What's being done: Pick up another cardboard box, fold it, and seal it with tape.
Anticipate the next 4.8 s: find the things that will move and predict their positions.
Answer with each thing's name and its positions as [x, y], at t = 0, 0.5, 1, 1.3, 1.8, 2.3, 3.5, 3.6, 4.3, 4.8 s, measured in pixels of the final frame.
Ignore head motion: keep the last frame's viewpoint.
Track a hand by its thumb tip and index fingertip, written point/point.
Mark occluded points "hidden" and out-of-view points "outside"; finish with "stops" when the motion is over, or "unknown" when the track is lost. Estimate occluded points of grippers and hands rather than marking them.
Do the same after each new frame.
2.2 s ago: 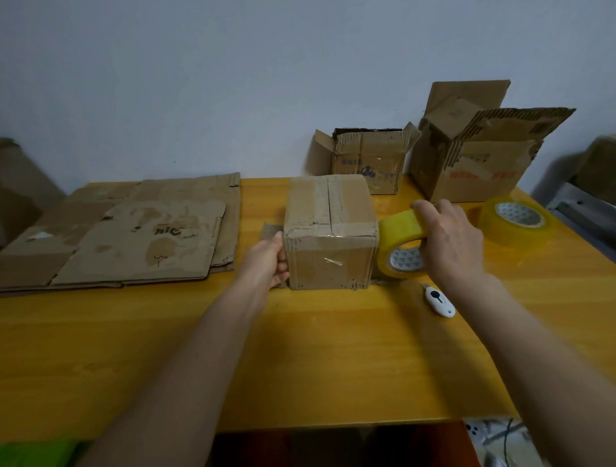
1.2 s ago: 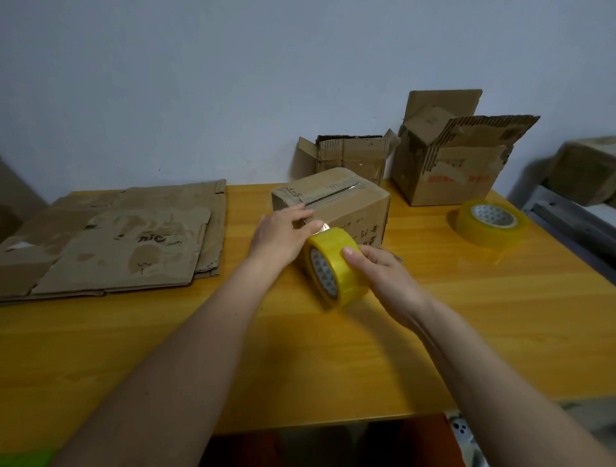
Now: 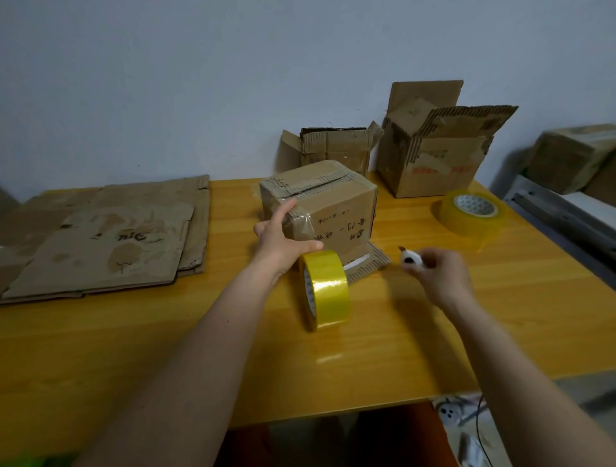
yellow packing tape roll: [325, 289] [327, 288] [326, 287] [325, 287] [327, 290] [328, 291] [318, 297] [314, 296] [322, 298] [324, 299]
small white box cutter: [412, 258] [320, 223] [328, 225] [369, 268] [387, 291] stops
left hand: [322, 245]/[297, 197] [321, 246]/[294, 197] [319, 246]/[293, 194] [322, 246]/[293, 193] [325, 248]/[275, 198] [319, 246]/[306, 248] [297, 244]/[306, 241] [300, 248]/[298, 233] [314, 259]/[308, 254] [316, 256]/[310, 262]
right hand: [401, 263]/[405, 262] [321, 226]/[311, 215] [331, 229]/[321, 212] [372, 269]/[371, 263] [308, 212]/[306, 183] [303, 213]/[299, 191] [321, 249]/[325, 258] [323, 246]/[324, 258] [325, 247]/[322, 259] [320, 259]/[329, 231]

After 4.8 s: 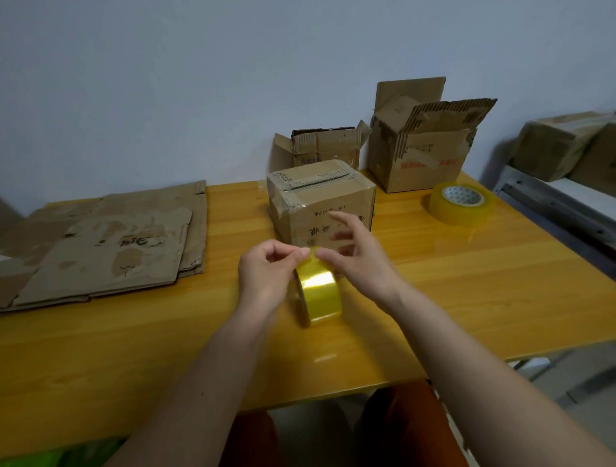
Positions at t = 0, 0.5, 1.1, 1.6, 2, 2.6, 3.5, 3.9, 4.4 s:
small cardboard box with black handwriting: [321, 205] [321, 205] [321, 205] [320, 210] [285, 225] [292, 246] [285, 242] stops
yellow packing tape roll: [318, 287] [443, 253] [460, 263] stops
left hand: [308, 249]/[303, 254] [331, 238]/[335, 224] [310, 251]/[311, 235] [235, 194]/[239, 198] [211, 174]/[241, 198] [269, 222]/[286, 217] [266, 241]/[274, 225] [265, 278]/[272, 228] [280, 277]/[243, 242]
right hand: [312, 251]/[320, 224] [427, 274]/[425, 253] [396, 271]/[399, 268] [316, 203]/[318, 187] [306, 181]/[306, 208] [287, 244]/[292, 211] [261, 270]/[267, 209] [265, 276]/[269, 212] [260, 269]/[267, 207]

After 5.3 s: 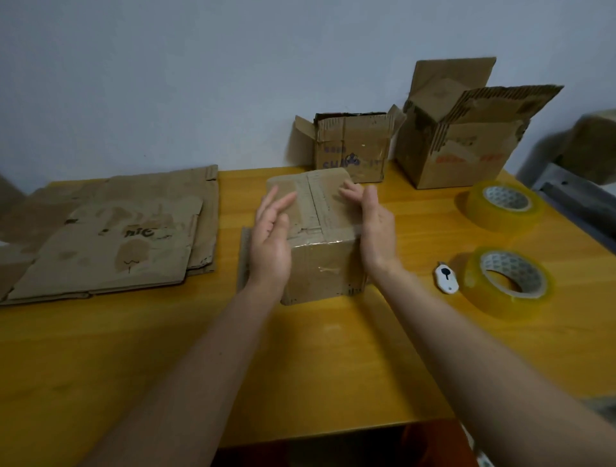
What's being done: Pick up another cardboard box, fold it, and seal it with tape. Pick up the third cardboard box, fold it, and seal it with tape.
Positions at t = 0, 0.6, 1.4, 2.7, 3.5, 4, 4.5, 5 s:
small cardboard box with black handwriting: [318, 236] [321, 240] [314, 236] [328, 230] [307, 214] [251, 172] [255, 164] [249, 151]
left hand: [281, 216]/[297, 196] [321, 260]/[287, 214] [333, 267]/[325, 204] [253, 178]/[291, 209] [294, 243]/[241, 188] [251, 208]/[204, 163] [229, 247]/[202, 208] [144, 284]/[161, 242]
right hand: [367, 188]/[335, 191] [331, 253]/[338, 199] [390, 259]/[380, 251] [385, 240]/[341, 233] [362, 194]/[359, 196] [279, 212]/[285, 166] [285, 176]/[282, 150] [262, 208]/[265, 162]

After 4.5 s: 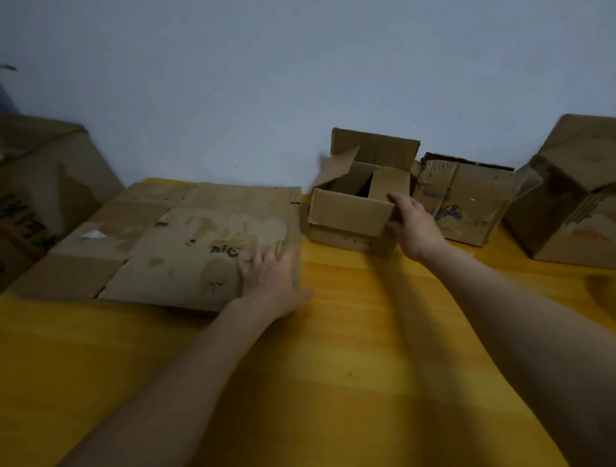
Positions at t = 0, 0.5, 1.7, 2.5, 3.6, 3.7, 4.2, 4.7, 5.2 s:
cardboard box with white label, marked 4: [197, 258] [183, 261] [559, 391] [461, 416] outside outside [536, 432] outside outside
left hand: [314, 287]/[292, 238] [226, 314]/[249, 269] [511, 378]/[435, 342] [371, 325]/[426, 362] [429, 280]/[414, 247] [402, 286]/[399, 254] [359, 341]/[351, 281] [434, 341]/[452, 266] [480, 417]/[499, 314]
right hand: [389, 221]/[390, 192] [367, 258]/[383, 209] outside/[610, 397] [438, 461]/[422, 366] outside outside outside outside/[609, 397] [582, 441]/[602, 302]

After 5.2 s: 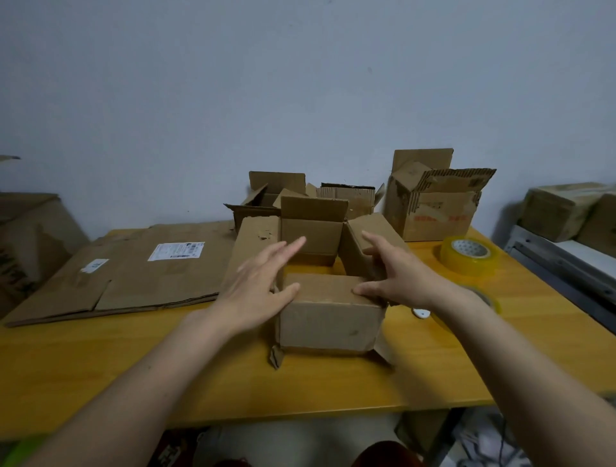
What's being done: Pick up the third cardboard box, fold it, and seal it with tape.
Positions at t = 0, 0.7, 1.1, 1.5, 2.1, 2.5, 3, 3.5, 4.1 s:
cardboard box with white label, marked 4: [322, 279] [324, 287] [353, 277] [361, 290] [346, 308] [336, 312] [325, 320] stops
left hand: [303, 283]/[304, 236] [324, 312]/[319, 266] [304, 348]/[287, 261] [273, 345]/[302, 273] [340, 328]/[325, 288] [319, 339]/[304, 285] [305, 341]/[292, 284] [343, 347]/[313, 280] [363, 357]/[318, 292]
right hand: [349, 286]/[357, 228] [318, 324]/[318, 284] [358, 324]/[333, 282] [367, 343]/[333, 306] [361, 321]/[365, 272] [347, 297]/[355, 224] [332, 330]/[328, 274] [332, 331]/[330, 275] [350, 298]/[348, 287]

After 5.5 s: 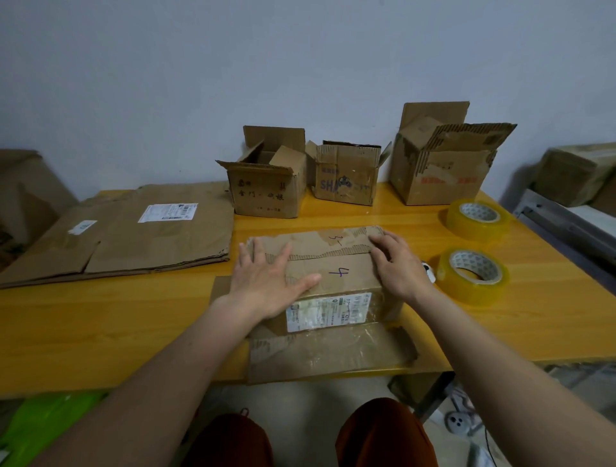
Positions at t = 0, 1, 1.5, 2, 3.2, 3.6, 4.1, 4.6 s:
yellow packing tape roll: [473, 275] [477, 272] [426, 208] [345, 233] [329, 217] stops
cardboard box with white label, marked 4: [322, 287] [347, 278] [334, 278] [322, 280] stops
left hand: [318, 275]/[289, 238] [381, 289]/[377, 249] [368, 286]/[353, 240] [331, 249]/[314, 218] [334, 251]/[329, 226] [331, 254]/[325, 229] stops
right hand: [370, 243]/[371, 231] [457, 290]/[465, 273] [410, 234]/[408, 216] [351, 252]/[346, 228] [335, 219]/[326, 223] [333, 233]/[328, 230] [344, 219]/[331, 229] [345, 227]/[347, 210]

